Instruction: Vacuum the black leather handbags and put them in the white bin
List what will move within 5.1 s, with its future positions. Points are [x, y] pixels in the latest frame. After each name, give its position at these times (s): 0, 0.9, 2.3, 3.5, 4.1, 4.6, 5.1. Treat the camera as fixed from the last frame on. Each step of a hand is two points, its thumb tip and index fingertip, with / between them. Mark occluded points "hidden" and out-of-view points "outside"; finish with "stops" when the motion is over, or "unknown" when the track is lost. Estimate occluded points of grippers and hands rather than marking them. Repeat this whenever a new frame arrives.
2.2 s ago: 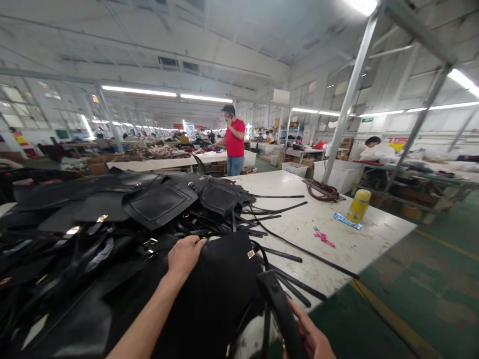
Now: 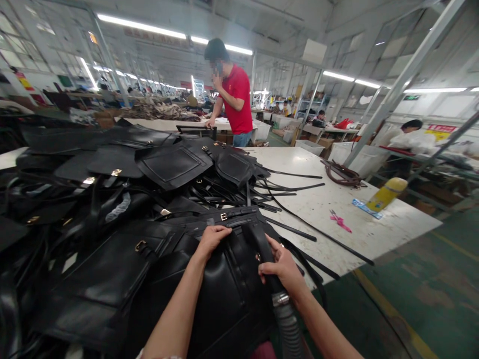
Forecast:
black vacuum nozzle with grey hose: [266, 256] [246, 268] [315, 329] [259, 240] [226, 281] [164, 223] [210, 275]
black leather handbag with gold zipper: [221, 284] [214, 292] [201, 277] [198, 269] [187, 278] [177, 281] [170, 306]
left hand: [230, 232]/[231, 234] [220, 230]/[224, 224] [232, 301]/[230, 280] [225, 306]/[232, 285] [228, 312]/[234, 291] [235, 314]/[237, 294] outside
right hand: [260, 269]/[262, 235] [240, 280]/[240, 243] outside/[308, 302] [253, 248]/[250, 224] [222, 307]/[214, 255] [154, 232]/[161, 212] [202, 301]/[201, 251]

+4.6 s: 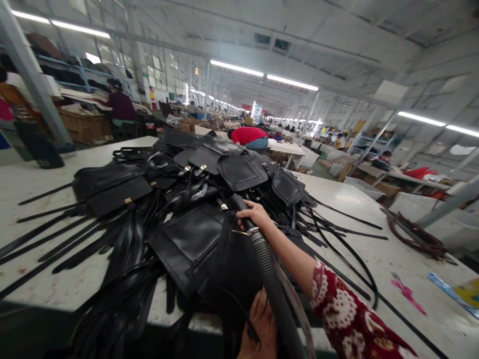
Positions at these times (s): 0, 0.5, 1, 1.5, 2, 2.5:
black vacuum nozzle with grey hose: [243, 211] [283, 265] [253, 335] [272, 300] [269, 243] [262, 230]
black leather handbag with gold zipper: [239, 261] [250, 274] [252, 271] [253, 269] [245, 271] [245, 268]
left hand: [276, 318]/[282, 300] outside/[268, 348] [208, 297]/[201, 281] [208, 291]/[204, 276] [235, 228]/[236, 223] [231, 229]/[233, 225]
right hand: [239, 215]/[240, 202] [282, 280]/[273, 244] outside/[245, 309] [283, 341]/[267, 276] [268, 257]/[260, 227] [257, 240]/[256, 216]

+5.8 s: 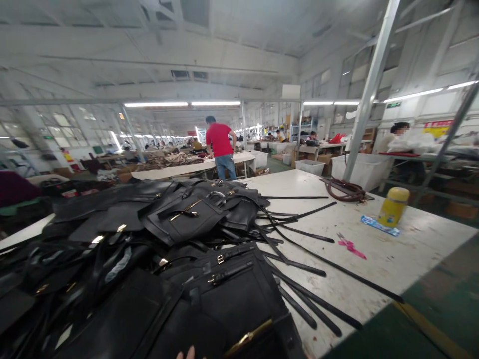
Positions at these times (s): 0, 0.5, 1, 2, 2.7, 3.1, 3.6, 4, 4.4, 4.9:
black vacuum nozzle with grey hose: hidden hidden outside [258, 297] [260, 279] [257, 273] [255, 273] [258, 275] [253, 303] [180, 328]
black leather handbag with gold zipper: hidden hidden [204, 343] [198, 353] [209, 336] [209, 301] [221, 307] [219, 318] [200, 334] [197, 347]

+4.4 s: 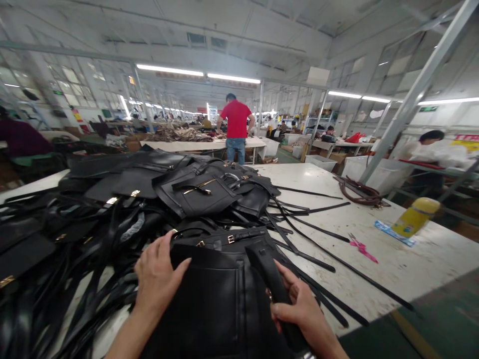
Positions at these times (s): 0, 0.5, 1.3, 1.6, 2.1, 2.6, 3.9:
black vacuum nozzle with grey hose: [275, 286] [201, 298] [207, 273] [222, 325] outside outside [269, 319]
black leather handbag with gold zipper: [213, 304] [208, 315] [205, 328] [201, 357] [218, 346] [215, 347] [200, 327]
left hand: [188, 259]/[177, 238] [163, 264]/[166, 262] [168, 267]/[173, 268] outside/[137, 335] outside outside [129, 348]/[135, 332]
right hand: [272, 313]/[272, 263] [193, 331]/[195, 272] [194, 296]/[203, 249] outside/[220, 289] outside outside [261, 347]/[267, 285]

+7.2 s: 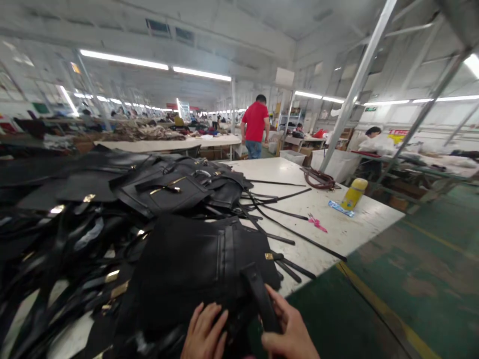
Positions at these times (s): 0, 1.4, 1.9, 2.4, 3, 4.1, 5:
black vacuum nozzle with grey hose: [263, 304] [244, 282] hidden hidden [271, 268] [210, 232] [85, 299]
black leather handbag with gold zipper: [198, 269] hidden [218, 255] [185, 270] [170, 297] [158, 316] hidden
right hand: [265, 341]/[264, 288] [245, 302]/[246, 272] unknown

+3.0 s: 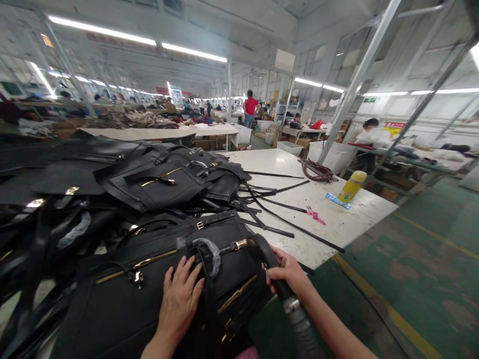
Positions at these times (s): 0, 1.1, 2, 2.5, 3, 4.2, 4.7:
black vacuum nozzle with grey hose: [271, 262] [207, 226] [65, 303] [94, 312] [134, 323] hidden hidden
black leather handbag with gold zipper: [165, 294] [152, 315] hidden hidden hidden hidden hidden
left hand: [199, 282]/[202, 265] [200, 299]/[203, 279] unknown
right hand: [269, 276]/[264, 249] [203, 237]/[202, 230] [44, 330]/[58, 295] unknown

